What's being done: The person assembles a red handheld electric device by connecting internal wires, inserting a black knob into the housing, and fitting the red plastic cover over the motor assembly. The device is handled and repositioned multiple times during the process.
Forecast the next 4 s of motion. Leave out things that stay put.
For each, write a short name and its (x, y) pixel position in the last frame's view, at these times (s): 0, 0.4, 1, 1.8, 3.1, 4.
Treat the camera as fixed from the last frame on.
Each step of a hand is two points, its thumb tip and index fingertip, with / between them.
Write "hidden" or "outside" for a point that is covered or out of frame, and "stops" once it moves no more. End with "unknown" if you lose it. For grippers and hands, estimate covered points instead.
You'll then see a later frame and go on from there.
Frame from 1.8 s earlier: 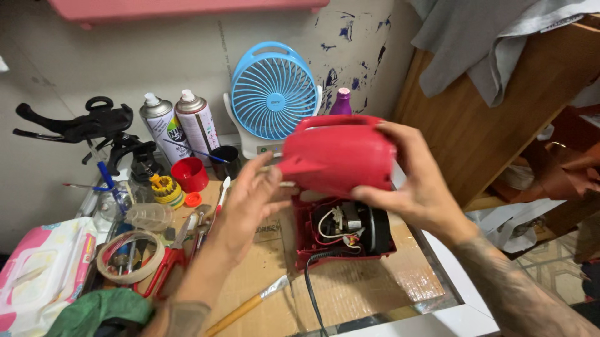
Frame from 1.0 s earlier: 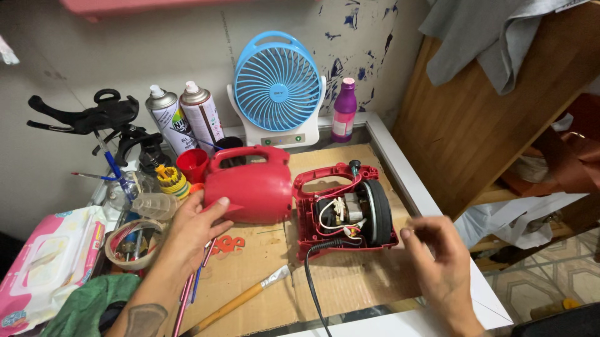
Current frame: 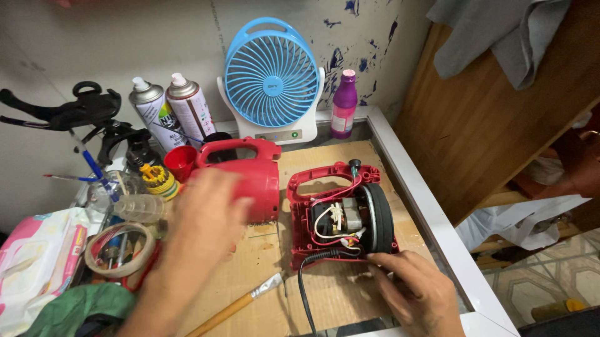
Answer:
left hand: (246, 202)/(234, 180) (339, 251)/(342, 212) (342, 246)/(342, 211) (346, 242)/(345, 208) stops
right hand: (377, 273)/(376, 255) (380, 274)/(382, 259) (398, 259)/(395, 242) (396, 256)/(396, 243) (363, 269)/(359, 247) (356, 287)/(358, 243)

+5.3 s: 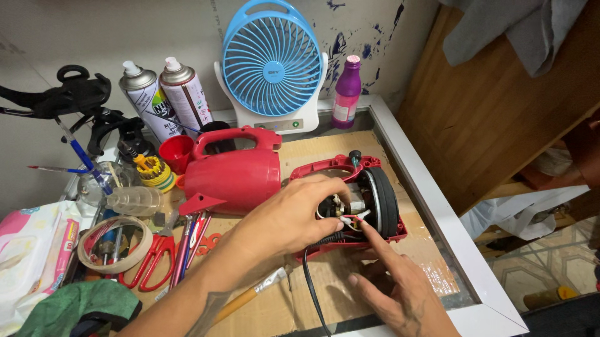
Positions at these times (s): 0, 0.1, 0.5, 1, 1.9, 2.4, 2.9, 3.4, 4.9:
left hand: (339, 225)/(347, 200) (342, 221)/(347, 200) (336, 219)/(351, 207) (341, 226)/(350, 217) (344, 234)/(349, 227) (344, 234)/(349, 225) (346, 234)/(352, 231) stops
right hand: (351, 279)/(364, 218) (349, 281)/(362, 215) (356, 276)/(359, 219) (364, 262)/(366, 234) (361, 260)/(364, 244) (361, 257)/(365, 225) (358, 260)/(365, 239) (366, 259)/(368, 241) (374, 266)/(366, 245)

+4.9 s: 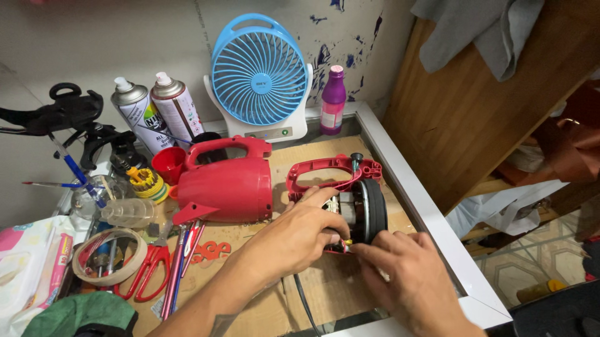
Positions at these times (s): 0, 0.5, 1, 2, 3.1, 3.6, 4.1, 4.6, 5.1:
left hand: (336, 241)/(345, 238) (339, 238)/(346, 235) (351, 247)/(350, 232) (335, 245)/(342, 239) (342, 249)/(346, 236) (341, 256)/(344, 242) (344, 252)/(344, 241) (345, 251)/(342, 244) (343, 242)/(345, 234)
right hand: (365, 268)/(357, 247) (365, 247)/(387, 206) (352, 241)/(382, 193) (357, 243)/(380, 186) (354, 247)/(382, 184) (351, 244)/(383, 188) (351, 247)/(382, 186) (355, 245)/(381, 187) (358, 247)/(381, 188)

